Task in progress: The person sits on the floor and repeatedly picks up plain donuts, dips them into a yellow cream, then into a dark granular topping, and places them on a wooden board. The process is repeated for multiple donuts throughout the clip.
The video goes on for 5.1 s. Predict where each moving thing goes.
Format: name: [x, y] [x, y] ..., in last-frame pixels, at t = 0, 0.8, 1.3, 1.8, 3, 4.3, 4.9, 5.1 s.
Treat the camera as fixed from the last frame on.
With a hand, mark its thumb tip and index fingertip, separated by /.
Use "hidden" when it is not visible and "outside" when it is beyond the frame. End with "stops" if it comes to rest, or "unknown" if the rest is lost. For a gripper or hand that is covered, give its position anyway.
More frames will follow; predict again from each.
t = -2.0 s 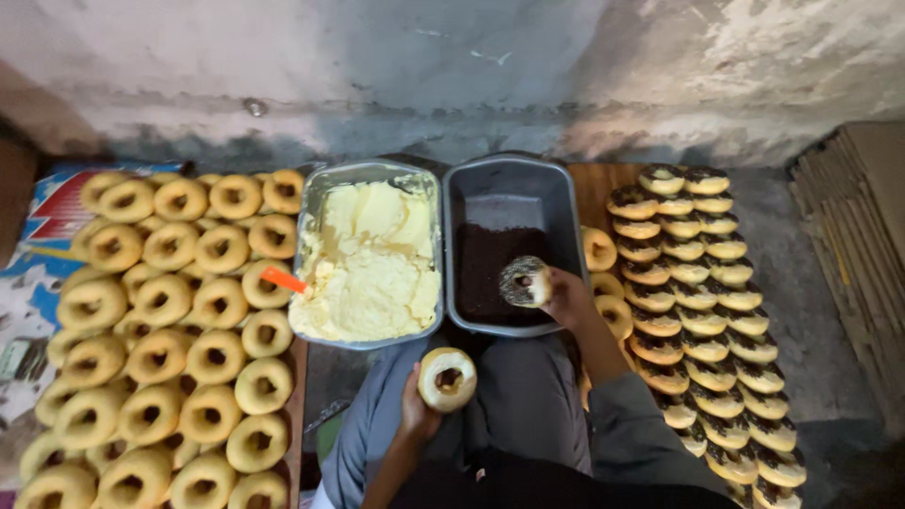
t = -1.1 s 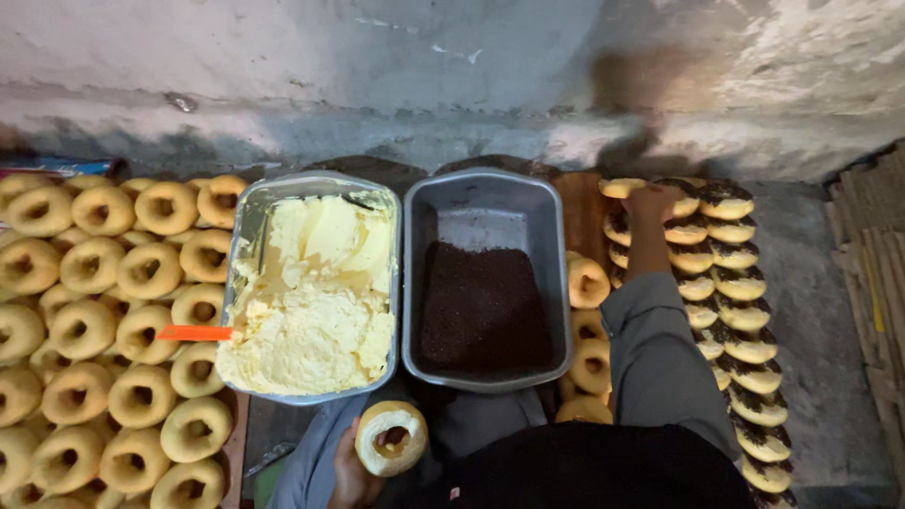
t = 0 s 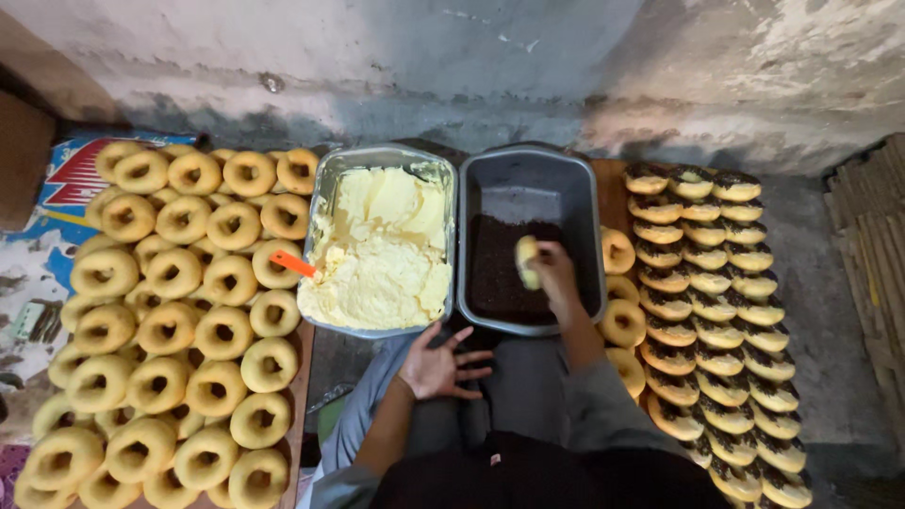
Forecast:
cream-topped donut: [529, 263] [630, 427] outside outside outside hidden outside outside
plain ring donut: hidden hidden [636, 452] [636, 452] [644, 427] [317, 439] [234, 418] [234, 418]
plain ring donut: hidden hidden [628, 409] [628, 409] [650, 402] [304, 413] [187, 423] [187, 423]
golden ring donut: [622, 372] [622, 372] [622, 372] [622, 372] [622, 372] [609, 385] [596, 389] [462, 411]
golden ring donut: hidden hidden hidden hidden hidden [615, 363] [623, 403] [461, 427]
left hand: [438, 323]/[474, 332] [450, 333]/[484, 342] [460, 342]/[492, 347] [551, 391]/[548, 389] [642, 422]/[644, 409] [294, 468]/[293, 430] [366, 419]/[327, 402] [439, 424]/[444, 396]
right hand: [523, 268]/[523, 253] [650, 435]/[638, 411] outside outside/[665, 500] outside/[666, 504] [607, 388]/[644, 378] [591, 396]/[647, 400] [496, 416]/[504, 388]

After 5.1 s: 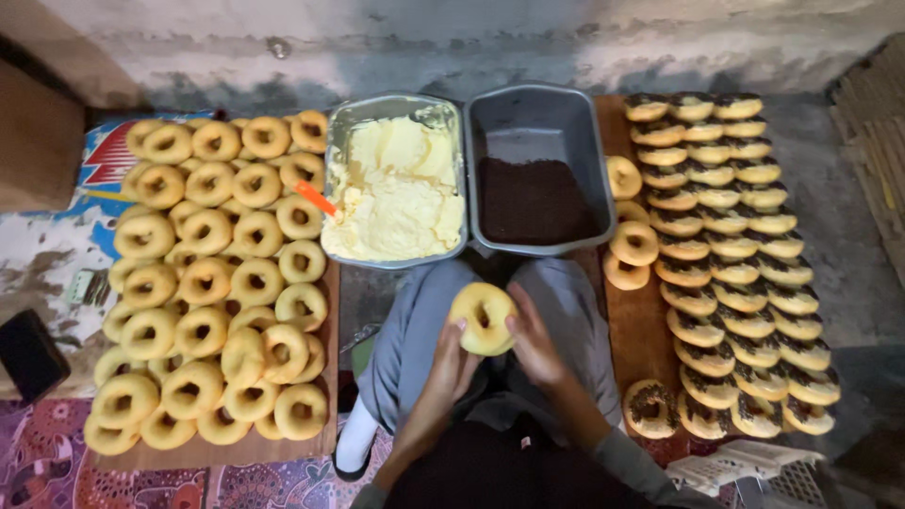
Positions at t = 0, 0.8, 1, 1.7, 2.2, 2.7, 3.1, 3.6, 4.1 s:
golden ring donut: [482, 318] [381, 220] [345, 286] [385, 244] [400, 299] [457, 259] [523, 199] [543, 223] [690, 373]
golden ring donut: [482, 328] [359, 298] [353, 302] [369, 301] [385, 301] [422, 294] [461, 311] stops
left hand: [461, 324]/[464, 304] [321, 302]/[346, 286] [326, 293]/[351, 276] [339, 312]/[360, 290] [365, 303]/[383, 282] [385, 290]/[412, 274] [426, 302]/[453, 292] [437, 302]/[463, 297] [429, 304]/[455, 303]
right hand: [514, 313]/[519, 291] [374, 254]/[362, 232] [368, 295]/[348, 276] [385, 272]/[369, 254] [409, 321]/[412, 296] [444, 289]/[446, 261] [513, 203]/[518, 189] [566, 216]/[553, 206] [716, 389]/[722, 372]

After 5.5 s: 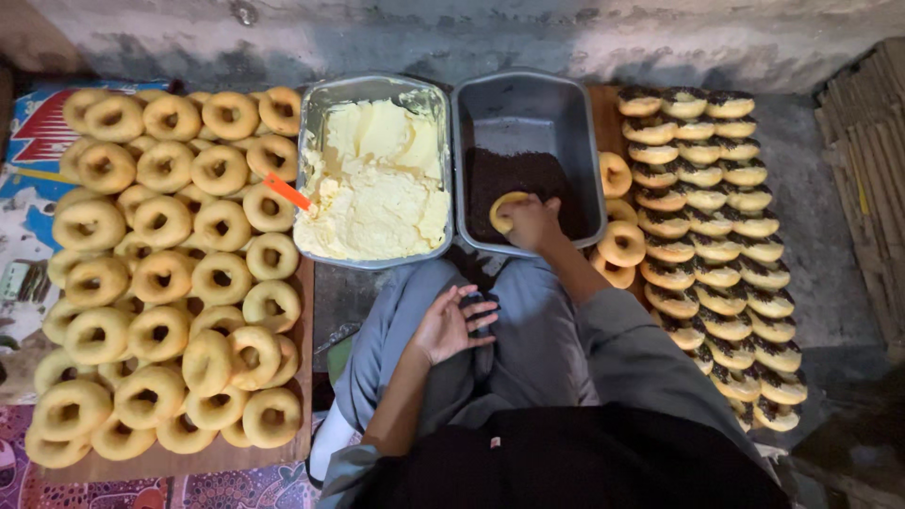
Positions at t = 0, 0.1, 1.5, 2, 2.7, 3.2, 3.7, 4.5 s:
golden ring donut: [511, 213] [513, 213] [638, 346] stops
golden ring donut: [621, 243] [621, 243] [621, 243] [621, 243] [622, 239] [615, 256] [489, 332] [378, 299]
golden ring donut: [614, 270] [614, 270] [614, 270] [614, 270] [614, 270] [619, 270] [475, 326] [352, 318]
left hand: [452, 289]/[474, 291] [453, 290]/[475, 291] [462, 297]/[481, 291] [463, 297]/[481, 291] [462, 299]/[479, 291] [461, 300]/[478, 292] [454, 308]/[490, 296] [322, 324]/[349, 301]
right hand: [508, 220]/[506, 206] [516, 213]/[515, 201] [625, 377]/[689, 370] [623, 361]/[685, 352] [605, 277]/[652, 252] [603, 274]/[627, 257] [507, 359]/[526, 335] [380, 331]/[364, 307]

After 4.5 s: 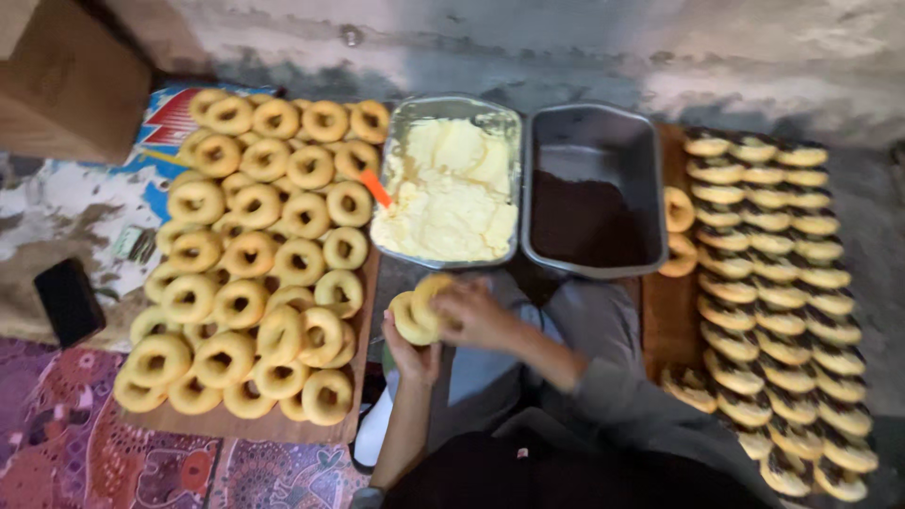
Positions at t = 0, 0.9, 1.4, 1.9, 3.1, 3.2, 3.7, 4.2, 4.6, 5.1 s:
golden ring donut: [437, 304] [413, 288] [444, 307] [504, 319] [573, 235] [579, 233] [727, 361] [698, 364] stops
golden ring donut: [412, 318] [406, 306] [422, 320] [483, 313] [517, 325] [517, 327] [522, 323] [531, 335] [569, 341] [570, 234]
left hand: [388, 317]/[414, 300] [381, 299]/[408, 284] [396, 305]/[431, 295] [474, 334]/[473, 310] [484, 317]/[514, 311] [485, 318]/[514, 312] [485, 313]/[515, 308] [496, 324]/[523, 320] [516, 321]/[533, 319] [493, 310]/[514, 307]
right hand: [444, 331]/[433, 305] [426, 304]/[415, 284] [455, 337]/[439, 311] [522, 311]/[513, 302] [575, 250]/[566, 237] [582, 242]/[574, 227] [749, 381]/[755, 362] [715, 377]/[726, 370] [585, 312]/[565, 310] [564, 243]/[561, 233]

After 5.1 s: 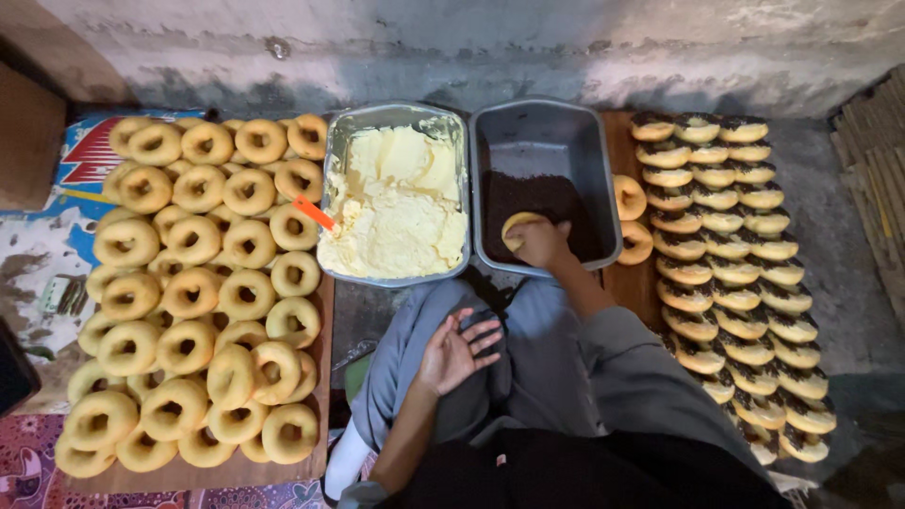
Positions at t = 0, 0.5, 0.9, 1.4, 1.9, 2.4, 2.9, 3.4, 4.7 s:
golden ring donut: [522, 232] [652, 289] [650, 313] [642, 314] stops
golden ring donut: [633, 242] [633, 242] [633, 242] [633, 242] [633, 242] [641, 239] [631, 203] [541, 295] [371, 323]
golden ring donut: [628, 198] [628, 198] [628, 198] [628, 198] [628, 198] [628, 198] [630, 193] [534, 300] [348, 319]
left hand: [449, 319]/[470, 313] [449, 317]/[472, 311] [453, 322]/[476, 315] [455, 319]/[478, 312] [457, 318]/[478, 313] [460, 315]/[481, 308] [460, 312]/[482, 304] [457, 316]/[507, 311] [331, 322]/[337, 319]
right hand: [518, 241]/[516, 230] [691, 299]/[678, 284] [672, 319]/[681, 311] [636, 359]/[693, 332] [628, 325]/[686, 311] [628, 263]/[663, 244] [631, 221]/[648, 200] [575, 317]/[571, 288] [372, 346]/[370, 312]

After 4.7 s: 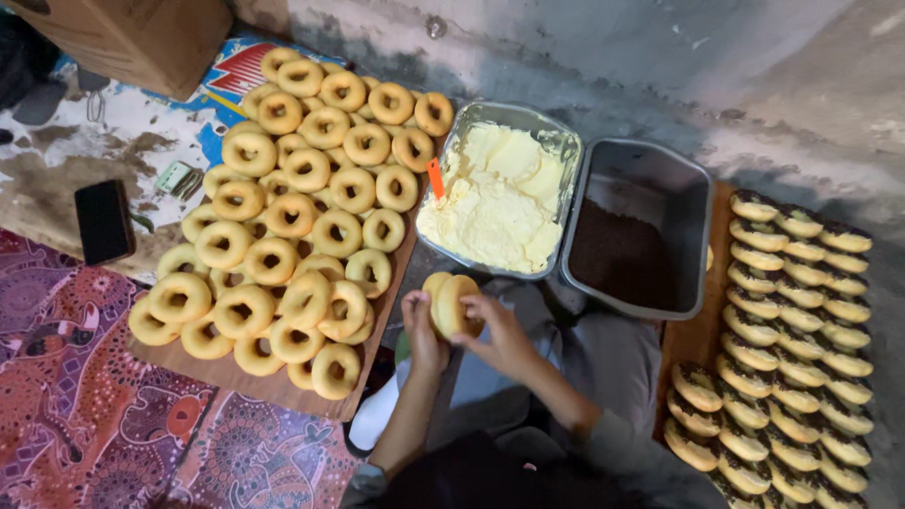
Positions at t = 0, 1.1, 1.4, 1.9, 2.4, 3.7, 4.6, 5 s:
golden ring donut: [457, 307] [470, 261] [472, 269] [516, 308] [615, 267] [724, 369] stops
golden ring donut: [437, 297] [452, 302] [456, 303] [492, 302] [531, 331] [564, 357] [623, 270] [745, 336]
left hand: [425, 294]/[428, 293] [423, 294]/[449, 278] [420, 298]/[452, 283] [465, 294]/[495, 284] [499, 320]/[525, 315] [537, 330]/[565, 341] [554, 300]/[584, 323] [553, 300]/[583, 322]
right hand: [463, 328]/[470, 297] [465, 289]/[462, 268] [470, 297]/[468, 277] [529, 338]/[518, 306] [610, 276]/[606, 258] [703, 376]/[697, 366] [615, 278]/[613, 262] [776, 355]/[763, 335]

